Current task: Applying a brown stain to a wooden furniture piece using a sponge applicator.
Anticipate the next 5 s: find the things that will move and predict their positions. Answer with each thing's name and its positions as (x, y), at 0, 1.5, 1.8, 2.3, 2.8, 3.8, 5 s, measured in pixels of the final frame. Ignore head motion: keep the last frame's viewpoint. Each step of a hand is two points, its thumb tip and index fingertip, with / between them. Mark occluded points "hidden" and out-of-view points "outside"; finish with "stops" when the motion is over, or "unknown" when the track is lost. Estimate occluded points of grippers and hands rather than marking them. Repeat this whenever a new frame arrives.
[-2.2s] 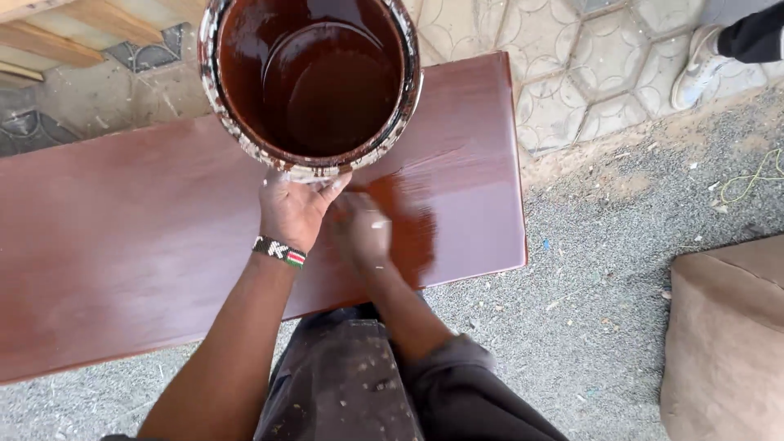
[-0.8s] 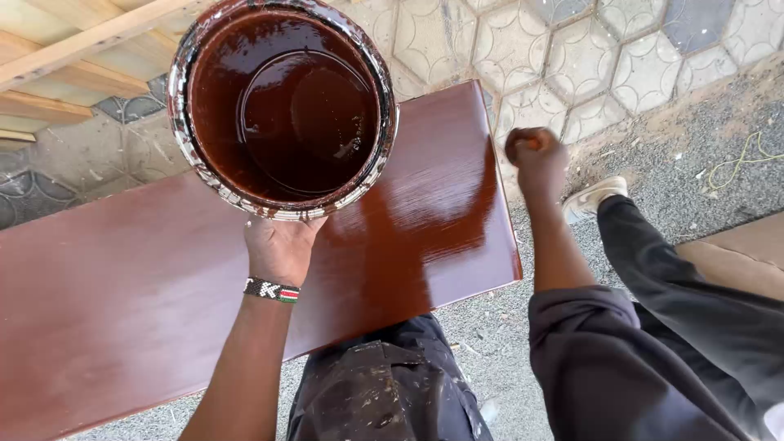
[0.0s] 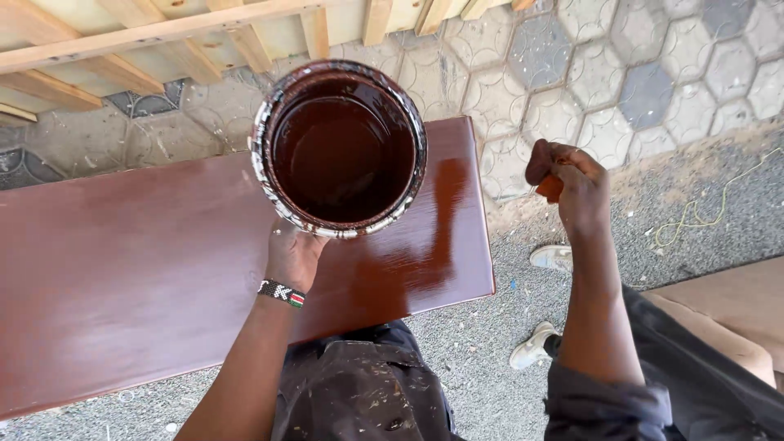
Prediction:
open can of brown stain: (339, 149) (367, 264) (368, 267) (377, 224) (291, 172) (261, 84) (258, 54)
stain-soaked orange sponge: (544, 172) (386, 304) (401, 314) (476, 267) (429, 165) (308, 200) hidden
left hand: (302, 204)/(304, 185) (314, 311)/(313, 260) (317, 309)/(313, 258) (331, 263)/(327, 243) (264, 225)/(265, 211) (271, 164)/(269, 146) (255, 141)/(266, 124)
right hand: (553, 167)/(547, 155) (390, 293)/(374, 272) (379, 290)/(375, 292) (473, 231)/(449, 235) (417, 160)/(423, 162) (316, 207)/(323, 200) (383, 156)/(384, 155)

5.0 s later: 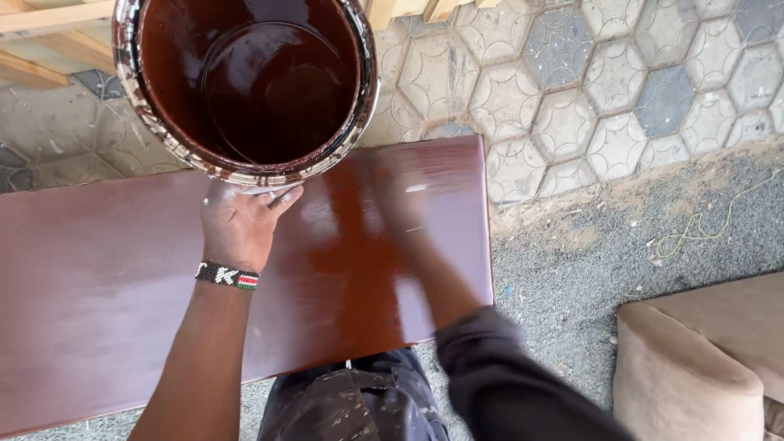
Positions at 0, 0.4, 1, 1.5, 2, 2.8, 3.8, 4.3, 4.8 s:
open can of brown stain: (247, 67) (248, 65) (289, 104) (232, 127) (216, 217) (140, 434) outside outside outside
stain-soaked orange sponge: hidden hidden (449, 126) (528, 124) (495, 246) outside outside outside outside
left hand: (242, 173)/(257, 148) (261, 172)/(274, 145) (281, 193)/(299, 163) (246, 223)/(262, 190) (232, 299)/(250, 272) outside outside outside outside
right hand: (388, 168)/(389, 166) (329, 176)/(333, 164) (440, 130)/(441, 126) (520, 122)/(525, 118) (513, 238)/(497, 230) outside outside outside outside

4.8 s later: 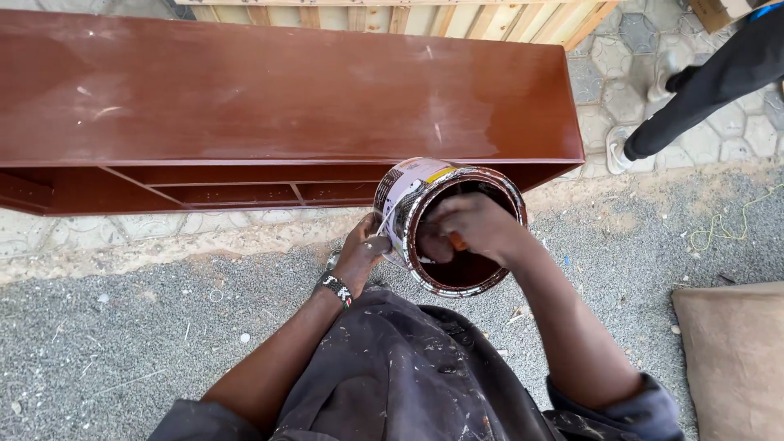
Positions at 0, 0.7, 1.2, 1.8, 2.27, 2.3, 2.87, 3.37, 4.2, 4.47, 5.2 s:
open can of brown stain: (447, 223) (427, 209) (374, 164) (390, 121) (408, 92) (410, 85) (426, 59) (422, 78) (414, 60) (418, 49) (398, 44)
stain-soaked orange sponge: (441, 243) (444, 238) (401, 181) (462, 148) (448, 161) (428, 166) (410, 182) (453, 177) (452, 174) (422, 156) (372, 153)
left hand: (392, 248)/(386, 214) (378, 228)/(365, 207) (336, 172)/(333, 161) (352, 153)/(349, 153) (374, 127)/(371, 129) (378, 121)/(376, 124) (400, 97)/(401, 98) (388, 114)/(385, 119) (387, 96)/(383, 97) (395, 86)/(395, 88) (368, 82)/(365, 83)
right hand: (445, 230)/(431, 224) (436, 219)/(422, 220) (400, 173)/(391, 169) (464, 147)/(467, 150) (451, 161)/(446, 158) (430, 169)/(427, 165) (405, 183)/(409, 180) (451, 173)/(445, 174) (448, 174)/(450, 174) (420, 155)/(425, 154) (368, 152)/(369, 152)

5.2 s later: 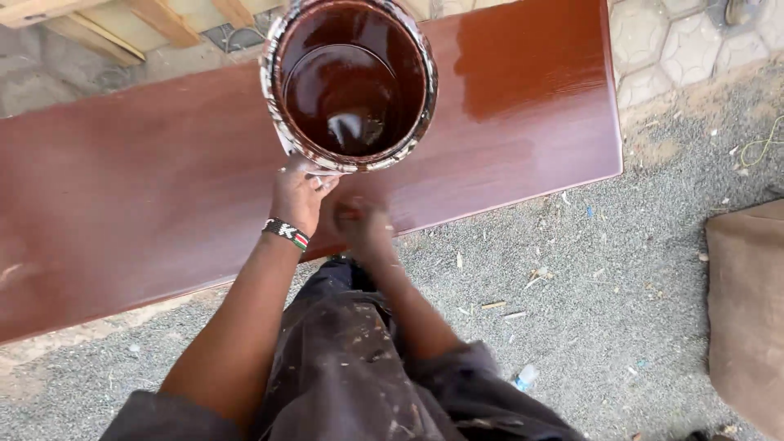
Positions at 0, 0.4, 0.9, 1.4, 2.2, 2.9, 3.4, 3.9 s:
open can of brown stain: (348, 86) (365, 125) (376, 174) (382, 203) (375, 225) (369, 175) (322, 109) (311, 76)
stain-soaked orange sponge: (349, 214) (465, 191) (359, 194) (378, 187) (383, 270) (514, 217) (423, 161) (424, 179)
left hand: (319, 164)/(316, 156) (314, 180)/(310, 168) (317, 213)/(322, 172) (318, 234)/(321, 185) (316, 257)/(323, 211) (318, 213)/(318, 186) (293, 168)/(290, 144) (301, 143)/(290, 110)
right hand: (344, 218)/(345, 211) (479, 202)/(464, 184) (372, 201)/(358, 186) (389, 204)/(396, 203) (386, 252)/(375, 246) (520, 195)/(504, 182) (424, 160)/(433, 158) (439, 176)/(439, 177)

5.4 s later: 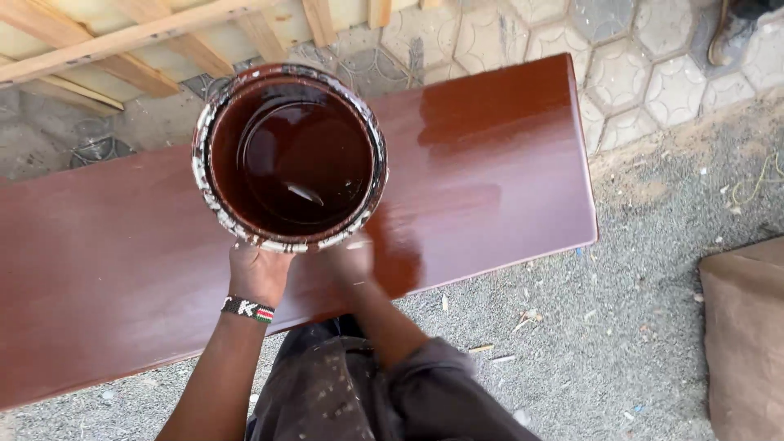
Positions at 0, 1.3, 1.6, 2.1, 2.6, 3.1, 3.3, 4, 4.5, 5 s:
open can of brown stain: (290, 158) (313, 239) (309, 280) (301, 297) (311, 285) (331, 271) (338, 254) (271, 154) (269, 90) (288, 70)
stain-soaked orange sponge: hidden (256, 315) (298, 267) (307, 308) (308, 358) (335, 332) (361, 335) (411, 174) (336, 198) (322, 212)
left hand: (266, 212)/(265, 185) (259, 276)/(258, 242) (241, 315)/(254, 261) (231, 339)/(247, 272) (251, 321)/(259, 280) (279, 307)/(278, 262) (291, 281)/(287, 245) (256, 230)/(253, 225) (263, 179)/(259, 176) (273, 151)/(278, 140)
right hand: (337, 224)/(334, 224) (254, 337)/(250, 290) (311, 285)/(316, 262) (317, 308)/(318, 305) (300, 342)/(294, 335) (313, 326)/(317, 292) (347, 357)/(348, 319) (399, 171)/(407, 167) (338, 204)/(342, 193) (322, 213)/(325, 204)

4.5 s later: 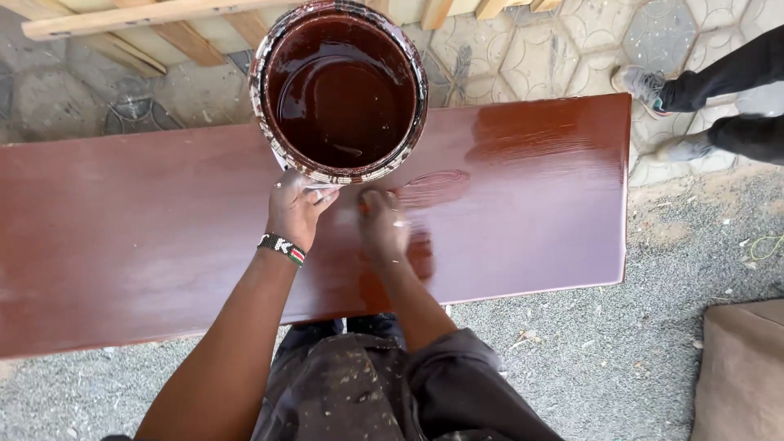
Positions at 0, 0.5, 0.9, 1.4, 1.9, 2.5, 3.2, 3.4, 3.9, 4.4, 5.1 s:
open can of brown stain: (338, 96) (358, 77) (363, 73) (360, 74) (333, 63) (317, 42) (323, 12) (316, 2) (297, 22) (165, 83) (182, 340)
stain-soaked orange sponge: (370, 202) (357, 215) (354, 205) (353, 197) (336, 183) (427, 144) (502, 112) (517, 105) (559, 86) (457, 210) outside
left hand: (317, 182)/(313, 178) (330, 155)/(334, 144) (333, 151)/(337, 138) (331, 150)/(341, 141) (314, 139)/(321, 134) (297, 105)/(302, 97) (303, 84)/(313, 83) (309, 103)/(315, 98) (298, 120)/(305, 103) (146, 170)/(158, 138) (123, 386)/(134, 371)
right hand: (371, 208)/(377, 198) (357, 216)/(361, 207) (379, 207)/(374, 202) (370, 199)/(366, 203) (371, 177)/(363, 168) (339, 171)/(342, 161) (490, 109)/(497, 99) (425, 126)/(428, 117) (561, 95)/(551, 92) (301, 146)/(294, 143) outside/(272, 435)

